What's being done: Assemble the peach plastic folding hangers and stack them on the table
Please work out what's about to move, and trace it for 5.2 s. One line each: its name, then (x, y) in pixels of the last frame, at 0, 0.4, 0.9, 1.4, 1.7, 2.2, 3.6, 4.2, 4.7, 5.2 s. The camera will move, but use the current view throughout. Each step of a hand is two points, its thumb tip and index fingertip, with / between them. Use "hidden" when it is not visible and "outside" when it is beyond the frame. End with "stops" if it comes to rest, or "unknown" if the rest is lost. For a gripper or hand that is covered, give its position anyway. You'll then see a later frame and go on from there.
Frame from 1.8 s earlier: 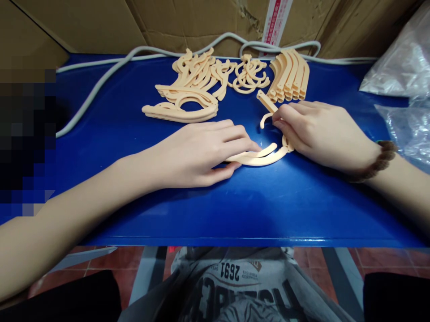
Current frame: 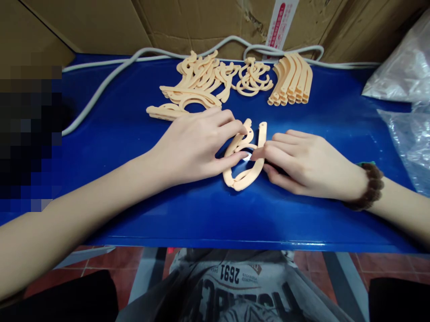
peach plastic folding hanger assembly: (244, 161) (233, 157) (231, 152) (236, 149) (236, 149) (236, 149) (238, 150) (238, 145) (242, 146) (245, 139)
small curved peach hanger extension arm: (227, 81) (227, 81) (227, 81) (227, 81) (227, 81) (225, 82) (309, 70) (314, 115) (291, 134) (289, 134)
left hand: (244, 148)/(239, 138) (238, 145)/(241, 144) (231, 132)/(231, 138) (231, 132)/(234, 136) (229, 130)/(233, 135) (230, 130)/(233, 135) (231, 130)/(237, 134) (236, 129)/(245, 132) (256, 169)/(255, 156) (254, 155)/(249, 155)
right hand: (264, 164)/(258, 164) (261, 163)/(257, 151) (262, 163)/(266, 156) (249, 98)/(256, 97) (214, 69)/(235, 71) (218, 68)/(230, 71) (305, 52)/(301, 62) (312, 108)/(293, 134) (285, 141)/(274, 144) (286, 139)/(273, 142)

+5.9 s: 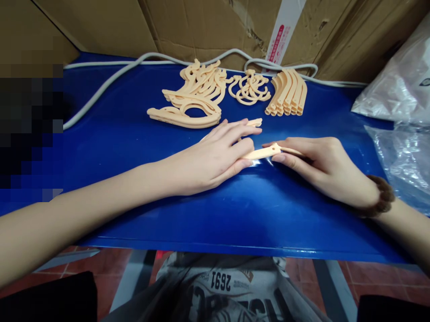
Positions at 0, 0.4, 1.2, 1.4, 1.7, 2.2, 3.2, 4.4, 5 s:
small curved peach hanger extension arm: (291, 150) (286, 154) (283, 157) (283, 159) (287, 163) (286, 161) (287, 158) (288, 156) (281, 157)
right hand: (272, 157)/(261, 157) (275, 161)/(265, 147) (274, 162)/(267, 146) (273, 161)/(267, 146) (273, 162)/(267, 150) (271, 159)/(263, 150) (271, 160)/(266, 151) (267, 161)/(276, 168) (270, 162)/(274, 155)

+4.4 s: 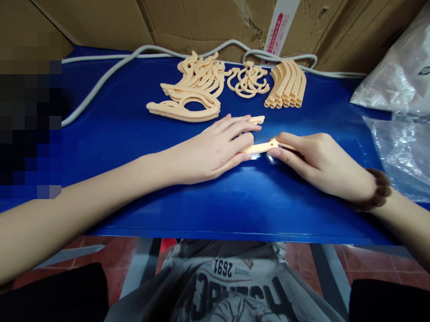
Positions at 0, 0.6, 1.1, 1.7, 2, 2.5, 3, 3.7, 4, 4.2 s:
peach plastic folding hanger assembly: (243, 140) (242, 141) (242, 142) (241, 143) (241, 143) (241, 143) (240, 144) (229, 149) (226, 151) (226, 153)
small curved peach hanger extension arm: (288, 147) (281, 148) (282, 152) (285, 155) (286, 155) (287, 157) (286, 159) (280, 165) (278, 170) (276, 172)
left hand: (250, 155)/(251, 153) (250, 155)/(250, 155) (249, 155)/(250, 155) (249, 157)/(248, 156) (248, 156)/(248, 158) (248, 156)/(246, 158) (247, 158)/(244, 159) (251, 162)/(249, 158) (257, 167)/(251, 166) (259, 170)/(253, 169)
right hand: (267, 152)/(276, 159) (270, 153)/(274, 148) (270, 152)/(275, 146) (268, 153)/(262, 143) (267, 154)/(266, 141) (265, 155)/(268, 147) (265, 157)/(267, 149) (266, 166)/(265, 159) (264, 173)/(262, 166) (263, 175)/(266, 176)

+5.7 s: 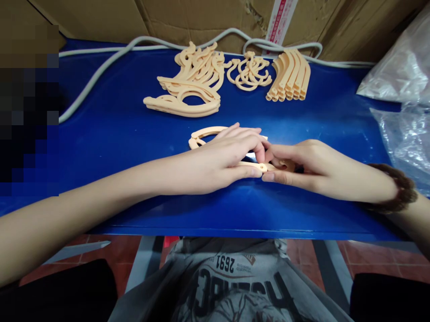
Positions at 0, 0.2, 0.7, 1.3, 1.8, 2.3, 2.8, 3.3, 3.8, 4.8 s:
peach plastic folding hanger assembly: (228, 151) (228, 151) (233, 151) (246, 146) (247, 149) (247, 146) (247, 138) stops
small curved peach hanger extension arm: (282, 165) (282, 166) (286, 165) (293, 158) (291, 160) (288, 137) (286, 135) (292, 141) (291, 142) (287, 148)
left hand: (264, 170)/(258, 171) (267, 171)/(259, 170) (265, 173)/(252, 164) (262, 169)/(247, 165) (262, 170)/(241, 166) (261, 164)/(246, 163) (257, 156)/(251, 153) (255, 152)/(251, 151) (256, 152)/(251, 150) (257, 153)/(257, 151)
right hand: (262, 178)/(268, 177) (262, 179)/(271, 184) (265, 176)/(267, 182) (278, 168)/(282, 176) (280, 167)/(280, 169) (285, 136)/(289, 151) (283, 134)/(291, 152) (273, 150)/(277, 156) (272, 149)/(279, 157) (274, 148)/(278, 144)

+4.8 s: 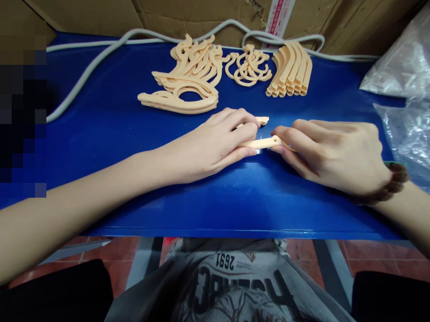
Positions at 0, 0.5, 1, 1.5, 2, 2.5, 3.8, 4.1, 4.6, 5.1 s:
peach plastic folding hanger assembly: (245, 137) (244, 138) (243, 139) (243, 140) (243, 140) (243, 140) (243, 141) (237, 147) stops
small curved peach hanger extension arm: (288, 146) (289, 146) (289, 147) (291, 150) (293, 152) (293, 150) (293, 155) (302, 169) (292, 167) (285, 161)
left hand: (256, 151)/(256, 149) (255, 152)/(254, 152) (252, 153)/(251, 153) (255, 154)/(249, 154) (255, 153)/(250, 156) (255, 152)/(253, 153) (257, 154)/(245, 155) (257, 149)/(245, 142) (244, 143)/(246, 128) (246, 140)/(246, 129)
right hand: (274, 146)/(278, 142) (274, 147)/(267, 132) (274, 148)/(263, 144) (272, 152)/(265, 148) (272, 155)/(267, 151) (271, 152)/(268, 146) (268, 159)/(274, 157) (269, 183)/(275, 164) (261, 197)/(285, 173) (260, 196)/(275, 172)

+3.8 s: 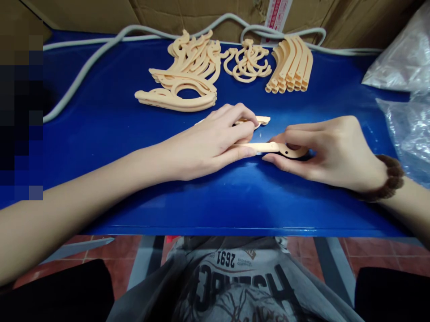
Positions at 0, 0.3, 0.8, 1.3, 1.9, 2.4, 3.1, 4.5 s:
peach plastic folding hanger assembly: (243, 138) (237, 145) (235, 146) (236, 146) (235, 146) (235, 149) (239, 147) (241, 142)
small curved peach hanger extension arm: (293, 152) (303, 166) (293, 164) (286, 158) (278, 149) (263, 161) (257, 169) (256, 148)
left hand: (257, 151)/(245, 153) (256, 147)/(244, 139) (244, 140)/(245, 125) (246, 137)/(245, 126) (243, 136)/(244, 125) (243, 135)/(246, 120) (236, 124)/(248, 125) (235, 121)/(241, 128)
right hand: (268, 157)/(274, 155) (269, 181)/(275, 162) (261, 195)/(286, 170) (260, 194)/(275, 169) (262, 181)/(277, 153) (256, 197)/(266, 166) (265, 178)/(261, 172) (268, 155)/(259, 148)

